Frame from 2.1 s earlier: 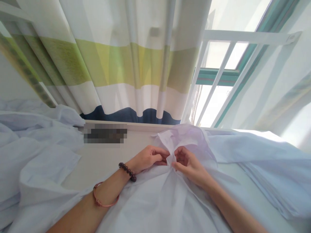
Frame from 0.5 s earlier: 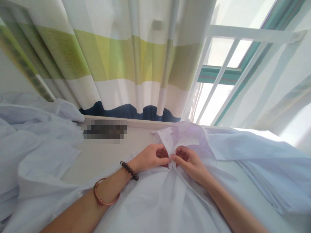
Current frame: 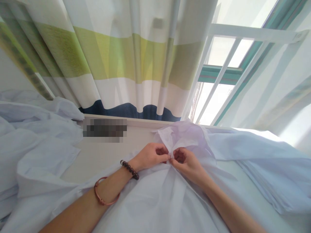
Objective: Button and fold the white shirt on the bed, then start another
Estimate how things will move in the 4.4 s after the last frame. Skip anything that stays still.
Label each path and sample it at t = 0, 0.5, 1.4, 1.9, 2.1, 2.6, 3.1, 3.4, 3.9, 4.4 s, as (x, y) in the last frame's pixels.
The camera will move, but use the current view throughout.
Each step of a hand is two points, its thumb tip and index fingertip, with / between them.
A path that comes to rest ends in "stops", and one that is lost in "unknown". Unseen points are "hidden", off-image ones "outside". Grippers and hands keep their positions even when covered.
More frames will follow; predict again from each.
white button-up shirt: (170, 179) (170, 179) (169, 181) (170, 181) (170, 182) (171, 181) (167, 180) (168, 181) (173, 183) (178, 184)
left hand: (170, 158)/(167, 159) (171, 156)/(167, 157) (170, 161)/(166, 152) (170, 159)/(169, 143) (170, 160)/(168, 152) (168, 168)/(169, 169) (161, 143)/(159, 141) (160, 148)/(167, 135) (170, 164)/(188, 161) (165, 164)/(180, 174)

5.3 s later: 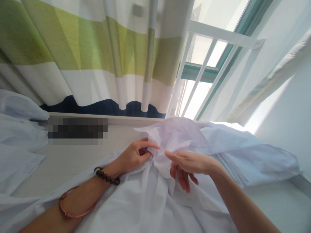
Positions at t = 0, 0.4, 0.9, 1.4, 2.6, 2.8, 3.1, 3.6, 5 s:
white button-up shirt: (158, 181) (152, 178) (152, 179) (154, 178) (154, 180) stops
left hand: (153, 154)/(159, 149) (153, 147)/(142, 131) (154, 146)/(149, 142) (156, 151)/(158, 147) (153, 155)/(151, 156) (154, 157)/(154, 156) (155, 155)/(155, 154) (155, 155)/(157, 147) (155, 153)/(153, 153)
right hand: (163, 153)/(178, 179) (160, 145)/(165, 147) (154, 150)/(157, 154) (163, 143)/(161, 142) (156, 153)/(156, 153) (156, 153)/(159, 156) (158, 150)/(163, 157) (158, 154)/(160, 154) (159, 153)/(163, 152)

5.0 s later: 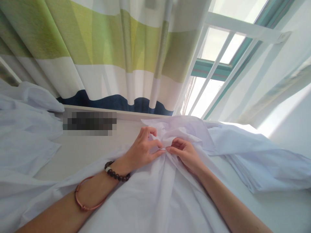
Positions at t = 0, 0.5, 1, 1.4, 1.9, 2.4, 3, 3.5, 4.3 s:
left hand: (162, 149)/(161, 149) (162, 147)/(159, 148) (165, 150)/(161, 148) (164, 151)/(163, 151) (164, 150)/(163, 151) (164, 150)/(163, 152) (162, 154)/(163, 155) (165, 151)/(160, 149) (163, 150)/(154, 158)
right hand: (167, 148)/(171, 149) (166, 149)/(169, 148) (166, 149)/(171, 149) (168, 149)/(169, 147) (169, 150)/(170, 146) (166, 153)/(169, 149) (164, 154)/(167, 155) (166, 149)/(167, 149) (162, 153)/(163, 153)

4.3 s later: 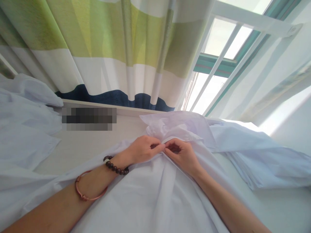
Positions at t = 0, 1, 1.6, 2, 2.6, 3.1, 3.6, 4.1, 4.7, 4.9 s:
white button-up shirt: (163, 174) (163, 174) (163, 175) (162, 175) (163, 175) (162, 176) (162, 177) (162, 177) (161, 171) (158, 169)
left hand: (164, 146)/(155, 154) (164, 143)/(155, 152) (164, 147)/(157, 153) (163, 147)/(158, 152) (163, 149)/(157, 154) (162, 149)/(162, 153) (163, 150)/(157, 157) (163, 150)/(160, 154) (156, 143)/(155, 141) (146, 138)/(146, 134)
right hand: (163, 149)/(164, 149) (167, 146)/(166, 147) (166, 149)/(167, 151) (166, 145)/(167, 149) (166, 147)/(167, 154) (165, 154)/(170, 158) (166, 155)/(170, 159) (165, 152)/(167, 155) (167, 134)/(166, 137) (168, 129)/(169, 133)

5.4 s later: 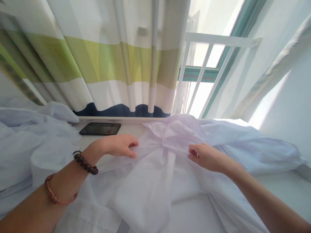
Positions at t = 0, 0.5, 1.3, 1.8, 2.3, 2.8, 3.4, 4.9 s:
left hand: (135, 155)/(131, 154) (162, 165)/(164, 165) (167, 165)/(160, 159) (164, 162)/(160, 160) (162, 164)/(159, 157) (164, 162)/(160, 159) (162, 157)/(160, 156) (163, 161)/(161, 159)
right hand: (190, 156)/(195, 159) (164, 151)/(166, 158) (158, 156)/(162, 155) (159, 155)/(164, 156) (160, 159)/(161, 157) (162, 156)/(162, 154) (161, 154)/(162, 152) (165, 159)/(163, 153)

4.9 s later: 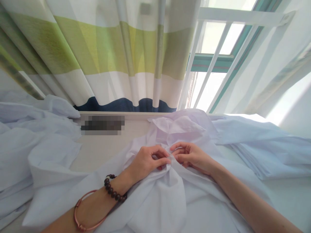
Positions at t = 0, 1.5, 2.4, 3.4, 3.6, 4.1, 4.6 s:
left hand: (171, 162)/(169, 158) (173, 165)/(170, 165) (170, 161)/(169, 160) (170, 156)/(163, 161) (171, 155)/(159, 166) (170, 158)/(168, 158) (170, 159)/(168, 162)
right hand: (174, 159)/(171, 152) (173, 163)/(173, 159) (172, 157)/(171, 158) (172, 157)/(173, 156) (172, 156)/(173, 155) (170, 156)/(173, 158) (171, 155)/(171, 157)

